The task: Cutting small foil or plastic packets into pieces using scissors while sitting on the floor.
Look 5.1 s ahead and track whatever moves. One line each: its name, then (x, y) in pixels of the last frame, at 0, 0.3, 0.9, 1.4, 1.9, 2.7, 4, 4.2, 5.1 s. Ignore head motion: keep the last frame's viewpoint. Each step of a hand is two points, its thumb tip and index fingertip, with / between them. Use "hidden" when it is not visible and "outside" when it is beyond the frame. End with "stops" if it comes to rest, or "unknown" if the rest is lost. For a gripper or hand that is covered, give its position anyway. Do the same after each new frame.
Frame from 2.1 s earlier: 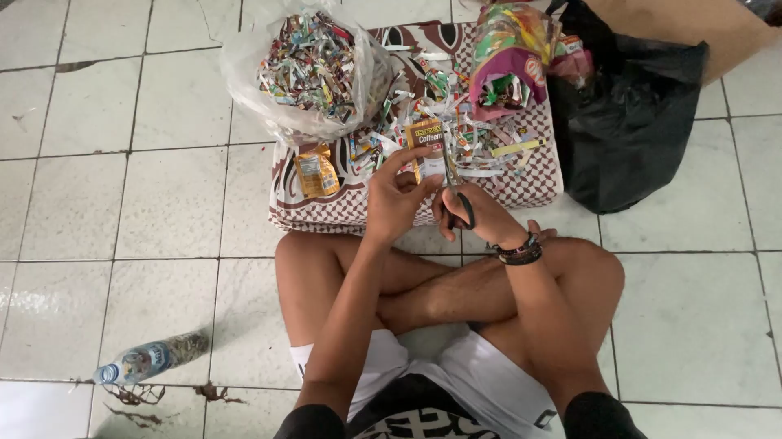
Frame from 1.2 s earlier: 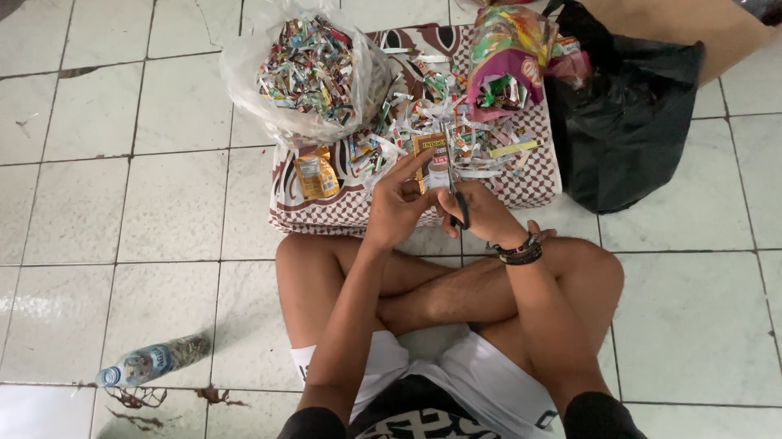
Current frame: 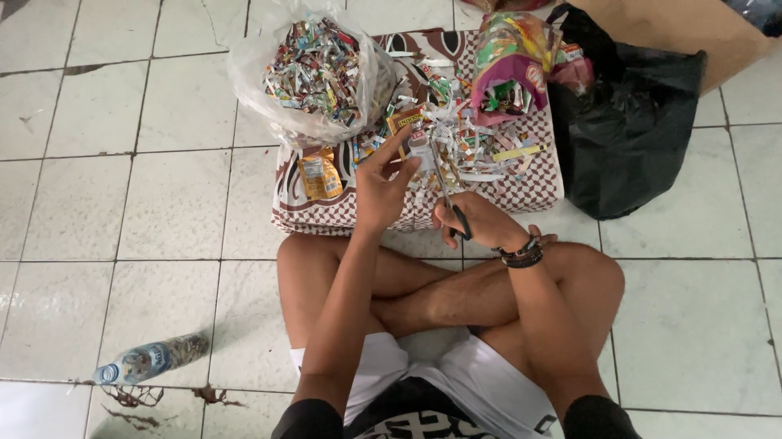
gold and brown coffee sachet: (413, 138) (406, 131) (414, 135) (418, 134) (421, 132) (424, 145) (431, 149) (433, 149) (430, 158)
left hand: (417, 161)/(409, 128) (418, 153)/(403, 120) (424, 159)/(413, 124) (425, 165)/(416, 132) (428, 161)/(423, 126) (431, 169)/(421, 132) (437, 166)/(416, 119) (436, 166)/(419, 121) (431, 175)/(420, 135)
right hand: (433, 202)/(439, 238) (432, 207)/(437, 235) (428, 206)/(435, 228) (435, 204)/(449, 230) (437, 203)/(451, 228) (439, 201)/(451, 224) (437, 190)/(453, 225) (435, 190)/(457, 222) (427, 189)/(451, 214)

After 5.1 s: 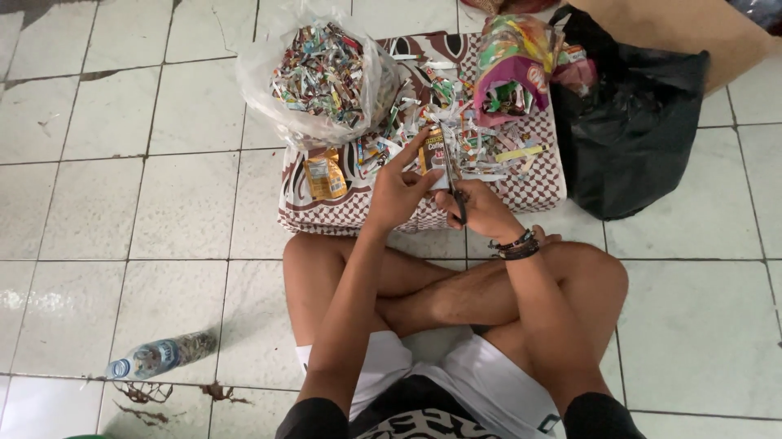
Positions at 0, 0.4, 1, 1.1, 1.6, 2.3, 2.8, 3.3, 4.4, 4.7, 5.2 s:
gold and brown coffee sachet: (434, 159) (430, 161) (427, 166) (428, 165) (422, 147) (423, 129) (427, 119) (437, 130) (426, 134) stops
left hand: (435, 176)/(424, 137) (432, 178)/(421, 136) (432, 183)/(427, 144) (433, 181)/(429, 139) (421, 157)/(412, 127) (415, 143)/(392, 122) (419, 133)/(411, 125) (428, 140)/(422, 133) (414, 147)/(410, 140) stops
right hand: (431, 189)/(455, 214) (430, 195)/(447, 219) (432, 186)/(447, 219) (431, 186)/(452, 217) (434, 196)/(444, 219) (438, 200)/(456, 230) (459, 198)/(447, 225) (461, 193)/(448, 219) (468, 195)/(450, 228) stops

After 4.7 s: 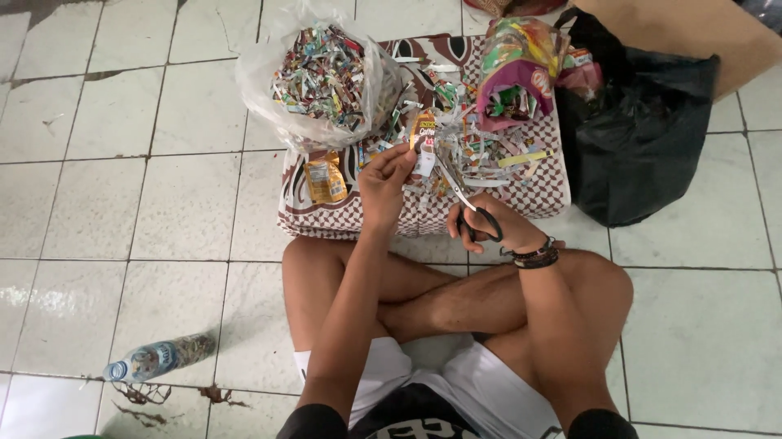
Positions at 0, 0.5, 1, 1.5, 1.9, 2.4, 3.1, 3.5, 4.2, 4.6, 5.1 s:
black-handled scissors: (462, 196) (464, 194) (468, 194) (469, 195) (470, 195) (469, 193) (463, 190) (499, 171) (467, 164) (433, 156) (433, 156)
gold and brown coffee sachet: (424, 141) (425, 140) (429, 144) (426, 140) (428, 143) (430, 141) (423, 130) (403, 136) (390, 139) stops
left hand: (411, 155)/(408, 147) (413, 154)/(408, 146) (417, 157)/(414, 148) (413, 155)/(411, 147) (416, 156)/(413, 147) (416, 155)/(414, 146) (421, 153)/(416, 143) (400, 155)/(399, 147) (386, 159)/(387, 154) stops
right hand: (464, 207)/(452, 238) (467, 205)/(451, 237) (474, 205)/(456, 236) (475, 207)/(456, 239) (475, 206)/(456, 240) (479, 204)/(459, 237) (440, 200)/(444, 214) (483, 190)/(517, 165) (434, 192)/(426, 176) (429, 284)/(402, 254) (605, 296)/(617, 271)

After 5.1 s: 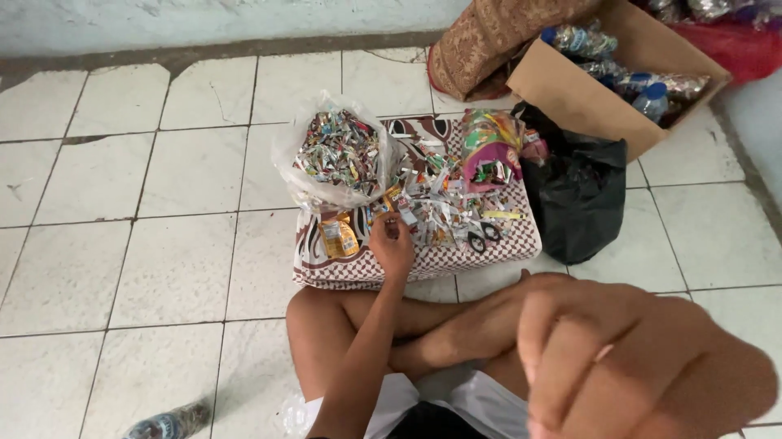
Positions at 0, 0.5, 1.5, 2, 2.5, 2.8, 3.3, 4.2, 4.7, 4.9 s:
black-handled scissors: (474, 226) (474, 226) (473, 217) (478, 218) (479, 225) (477, 234) (477, 246) (485, 261) (473, 271) (480, 271)
gold and brown coffee sachet: (397, 207) (398, 213) (403, 210) (403, 211) (404, 212) (406, 212) (407, 213) (410, 208) (415, 202) (416, 201)
left hand: (396, 220)/(398, 217) (396, 225)/(398, 221) (400, 225)/(402, 221) (401, 225)/(402, 221) (402, 225)/(403, 221) (406, 225)/(405, 219) (405, 226)/(405, 220) (409, 220)/(409, 216) (418, 219)/(413, 209) (414, 215)/(414, 208)
right hand: (611, 316)/(613, 300) (509, 223)/(502, 235) (480, 238)/(488, 224) (481, 239)/(490, 218) (479, 243)/(490, 229) (484, 254)/(488, 236) (470, 263)/(472, 251) (470, 276)/(467, 263) (469, 279)/(459, 278) (477, 274)/(461, 279)

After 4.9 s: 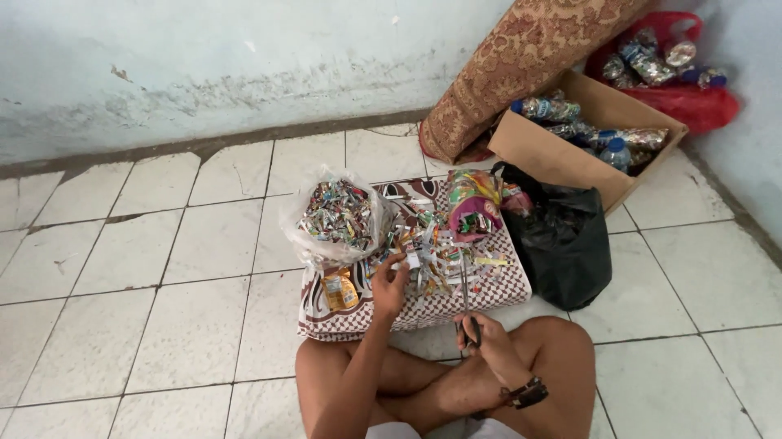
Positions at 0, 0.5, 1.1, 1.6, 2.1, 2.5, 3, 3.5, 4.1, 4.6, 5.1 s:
black-handled scissors: (467, 311) (475, 309) (461, 302) (454, 301) (456, 303) (454, 301) (455, 300) (453, 301) (456, 301) stops
gold and brown coffee sachet: (407, 251) (408, 245) (416, 244) (423, 243) (424, 244) (426, 234) (428, 226) (433, 231) (432, 232) (434, 234) (439, 241)
left hand: (405, 263)/(406, 258) (408, 258)/(406, 251) (412, 253)/(411, 248) (423, 251)/(419, 246) (424, 255)/(424, 241) (430, 255)/(423, 237) (437, 248)/(429, 229) (437, 255)/(429, 237) (433, 257)/(430, 238) (439, 261)/(433, 239) (447, 272)/(439, 247)
right hand: (464, 314)/(452, 321) (470, 315)/(457, 320) (457, 309)/(447, 317) (452, 310)/(440, 305) (453, 312)/(440, 310) (446, 312)/(436, 311) (446, 318)/(443, 303) (444, 319)/(443, 302) (445, 317)/(444, 302) (447, 319)/(446, 305) (450, 319)/(450, 306)

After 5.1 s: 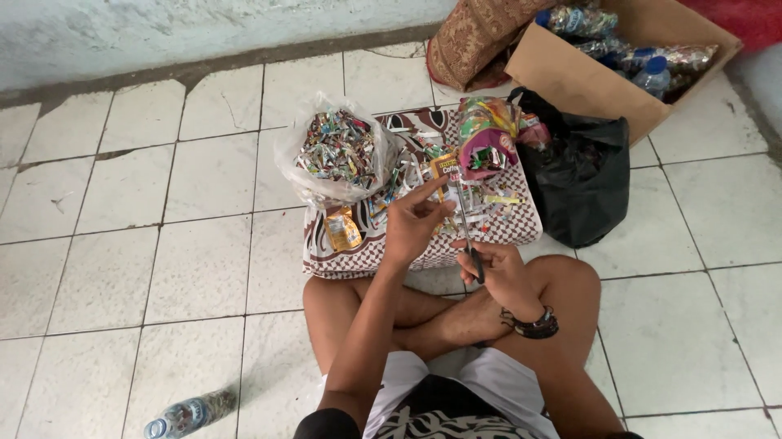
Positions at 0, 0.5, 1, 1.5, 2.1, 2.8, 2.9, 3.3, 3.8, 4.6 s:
black-handled scissors: (468, 241) (469, 240) (468, 239) (467, 239) (468, 236) (466, 235) (466, 234) (461, 233) (461, 225) (460, 232)
gold and brown coffee sachet: (447, 176) (449, 181) (451, 183) (449, 181) (450, 191) (447, 195) (447, 195) (441, 195) (444, 199) (421, 206)
left hand: (455, 209)/(447, 182) (456, 213)/(448, 187) (458, 215)/(451, 185) (456, 214)/(448, 186) (457, 222)/(449, 193) (456, 226)/(451, 196) (455, 229)/(448, 198) (452, 225)/(441, 196) (447, 228)/(443, 199) (428, 213)/(419, 194)
right hand: (456, 258)/(456, 244) (455, 257)/(456, 243) (455, 255)/(457, 244) (453, 256)/(455, 241) (453, 251)/(453, 240) (450, 249)/(452, 243) (450, 247)/(452, 244) (444, 248)/(448, 242) (445, 236)/(450, 244) (445, 241)/(448, 244)

